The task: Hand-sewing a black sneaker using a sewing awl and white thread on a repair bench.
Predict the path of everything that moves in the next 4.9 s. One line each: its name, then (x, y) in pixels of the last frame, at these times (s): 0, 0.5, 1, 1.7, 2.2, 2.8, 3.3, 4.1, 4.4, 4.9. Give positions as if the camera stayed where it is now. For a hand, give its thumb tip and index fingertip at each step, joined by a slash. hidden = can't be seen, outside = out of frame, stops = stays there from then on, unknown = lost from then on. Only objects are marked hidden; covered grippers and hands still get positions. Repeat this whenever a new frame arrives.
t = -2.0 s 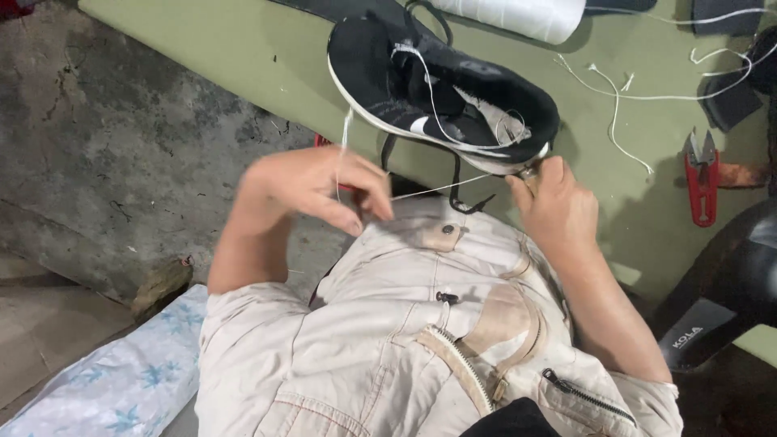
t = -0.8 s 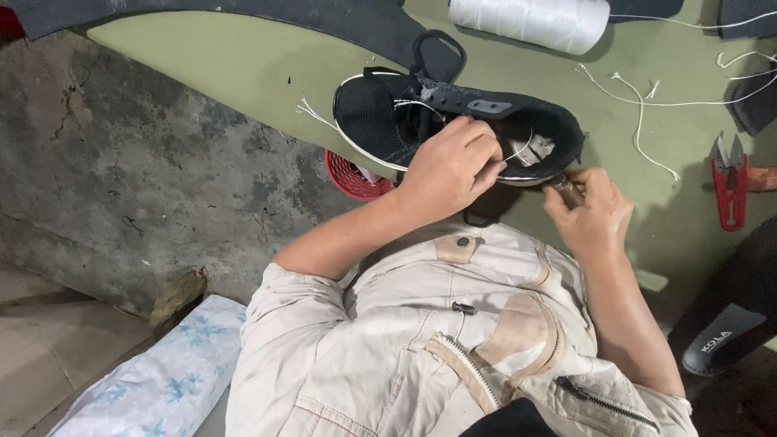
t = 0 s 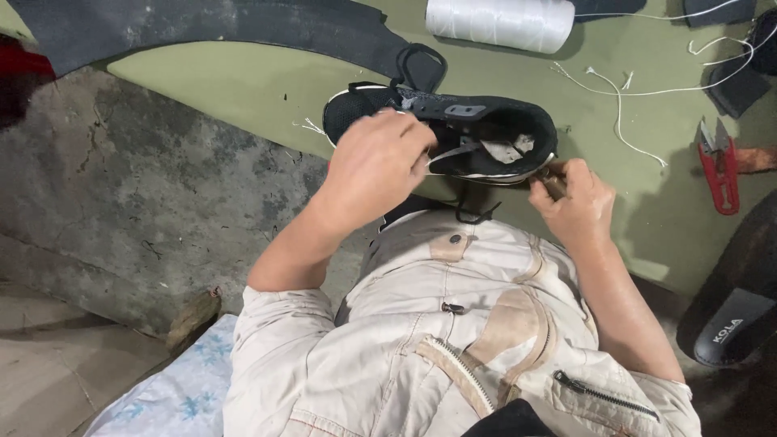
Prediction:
black sneaker: (439, 131) (434, 125) (430, 120) (432, 123) (429, 121) (436, 118) stops
white sewing thread: (467, 177) (498, 177) hidden hidden (483, 180) (489, 176) (483, 170) (485, 178) stops
left hand: (430, 157)/(437, 150) (483, 145)/(482, 140) (477, 139)/(483, 134) (477, 164)/(480, 161) (476, 142)/(472, 135) (476, 137)/(472, 136) (486, 128)/(486, 136) (489, 135)/(485, 131) (493, 132)/(485, 126) (482, 142)/(473, 141)

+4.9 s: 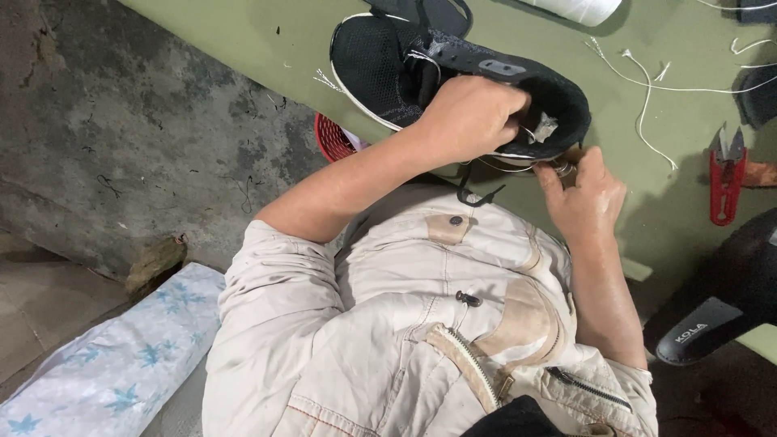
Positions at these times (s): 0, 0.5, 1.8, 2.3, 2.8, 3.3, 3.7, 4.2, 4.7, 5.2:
black sneaker: (459, 85) (477, 74) (473, 107) (473, 118) (470, 111) (471, 114) (469, 115) (470, 109) (467, 109) (460, 108)
wooden-handled sewing awl: (565, 168) (563, 170) hidden (600, 201) (597, 193) (595, 194) (592, 195) (587, 196) stops
white sewing thread: (500, 168) (387, 122) (533, 163) hidden hidden hidden hidden hidden hidden hidden
left hand: (508, 123)/(499, 120) (551, 172)/(508, 121) (527, 183)/(515, 177) (527, 151)/(530, 148) (544, 113)/(523, 141) (549, 159)/(558, 144) (520, 160)/(516, 158) (533, 145)/(525, 137) (547, 151)/(540, 146) (511, 161)/(502, 155)
right hand: (539, 164)/(573, 159) (535, 167)/(578, 170) (572, 192)/(562, 180) (586, 192)/(565, 189) (554, 175)/(565, 171) (554, 177)/(564, 171) (563, 187)/(567, 177) (574, 188)/(582, 168) (578, 181)/(584, 184) (561, 189)/(577, 194)

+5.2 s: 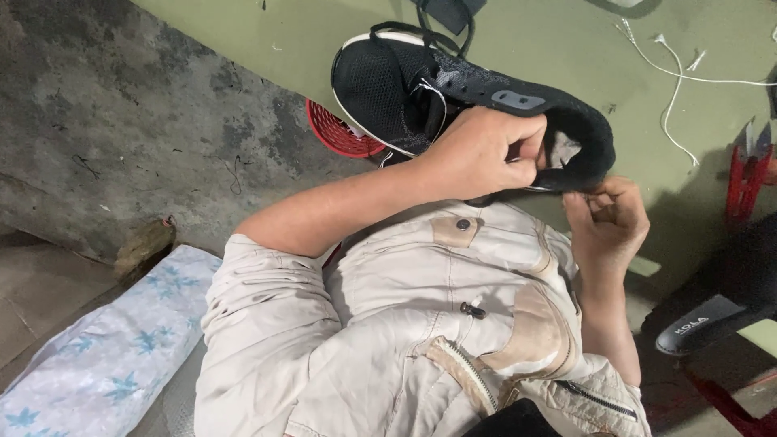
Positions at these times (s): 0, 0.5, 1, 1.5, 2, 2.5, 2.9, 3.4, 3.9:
black sneaker: (471, 109) (462, 110) (463, 127) (463, 130) (459, 134) (455, 135) (453, 123) (466, 120) (510, 99)
wooden-handled sewing awl: (599, 204) (587, 203) (606, 210) (609, 204) (606, 211) (589, 209) (574, 208) (553, 221) (561, 223)
white sewing thread: hidden hidden hidden hidden hidden hidden hidden (593, 216) (661, 249)
left hand: (525, 169)/(516, 164) (525, 158)/(504, 165) (526, 160)/(535, 147) (542, 165)/(531, 155) (533, 160)/(526, 159) (543, 170)/(537, 162) (541, 186)/(528, 173) (546, 182)/(545, 158) (588, 170)/(587, 138)
right hand: (571, 191)/(589, 198) (566, 193)/(591, 187) (578, 202)/(598, 191) (585, 193)/(600, 188) (577, 199)/(591, 195) (570, 198)/(580, 195) (555, 202)/(566, 189) (564, 223)/(570, 207) (597, 219)/(581, 210)

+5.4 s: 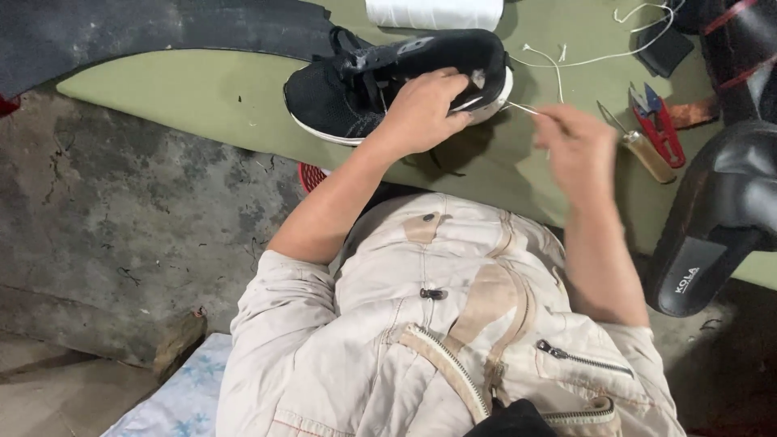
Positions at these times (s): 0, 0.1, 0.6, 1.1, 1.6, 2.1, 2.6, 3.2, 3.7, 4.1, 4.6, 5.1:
white sewing thread: (522, 108) (531, 107) (526, 89) (526, 89) (526, 89) (521, 99) (551, 109) (519, 100) (511, 98) (510, 100) (513, 142) (504, 129)
left hand: (468, 115)/(452, 103) (472, 118)/(460, 98) (454, 88)/(456, 89) (448, 112)/(452, 111) (451, 105)/(447, 99) (479, 105)/(469, 90) (472, 102)/(462, 91) (475, 101)/(462, 94) (475, 101)/(464, 91) (471, 100)/(464, 91) (478, 102)/(464, 94) (477, 103)/(466, 92)
right hand: (540, 115)/(535, 113) (567, 119)/(561, 115) (676, 105)/(668, 104) (494, 107)/(512, 67) (536, 97)/(550, 61) (530, 105)/(535, 104) (644, 114)/(652, 110) (533, 99)/(528, 99) (519, 101)/(522, 102) (523, 106)/(526, 115) (531, 177)/(516, 184) (507, 168)/(498, 157)

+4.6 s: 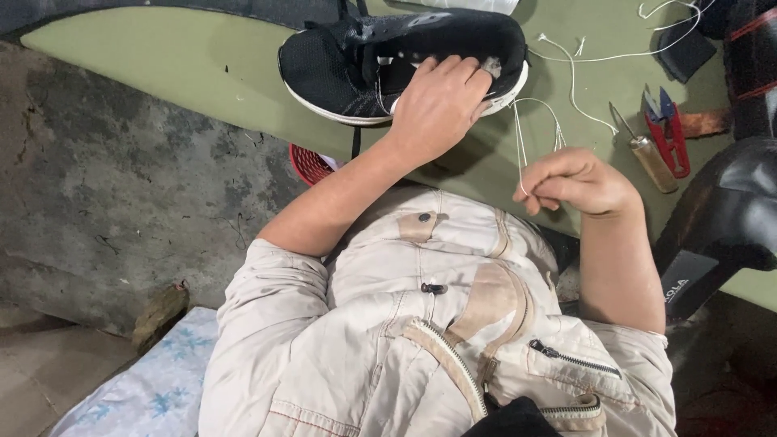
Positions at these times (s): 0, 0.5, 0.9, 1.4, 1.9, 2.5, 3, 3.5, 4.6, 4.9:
white sewing thread: (521, 148) (512, 131) (506, 122) (526, 119) (536, 86) (538, 115) (549, 131) (533, 108) (573, 125) (575, 119)
left hand: (487, 100)/(473, 91) (486, 101)/(476, 89) (485, 100)/(477, 89) (485, 101)/(475, 91) (483, 94)/(475, 88) (486, 101)/(472, 90) (485, 102)/(474, 88) (484, 101)/(473, 91) (458, 79)/(463, 82) (458, 77)/(468, 77)
right hand: (535, 186)/(520, 192) (511, 173)/(502, 159) (509, 140)/(533, 111) (547, 150)/(547, 142) (519, 113)/(528, 92) (554, 136)/(561, 141) (581, 139)/(586, 137) (549, 129)/(553, 130) (635, 150)/(627, 147) (643, 135)/(640, 136)

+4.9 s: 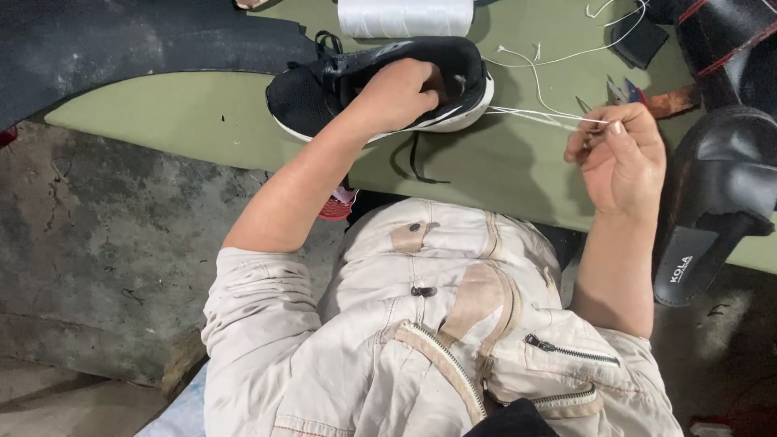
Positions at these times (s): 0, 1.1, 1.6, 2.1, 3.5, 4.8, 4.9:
white sewing thread: (541, 117) (494, 160) (491, 155) (501, 138) (496, 139) (514, 134) (513, 131)
right hand: (609, 122)/(608, 123) (574, 210)/(580, 212) (494, 123)/(495, 125) (501, 121)/(502, 127) (512, 135)/(513, 131) (560, 160)/(553, 156) (560, 153)/(540, 155)

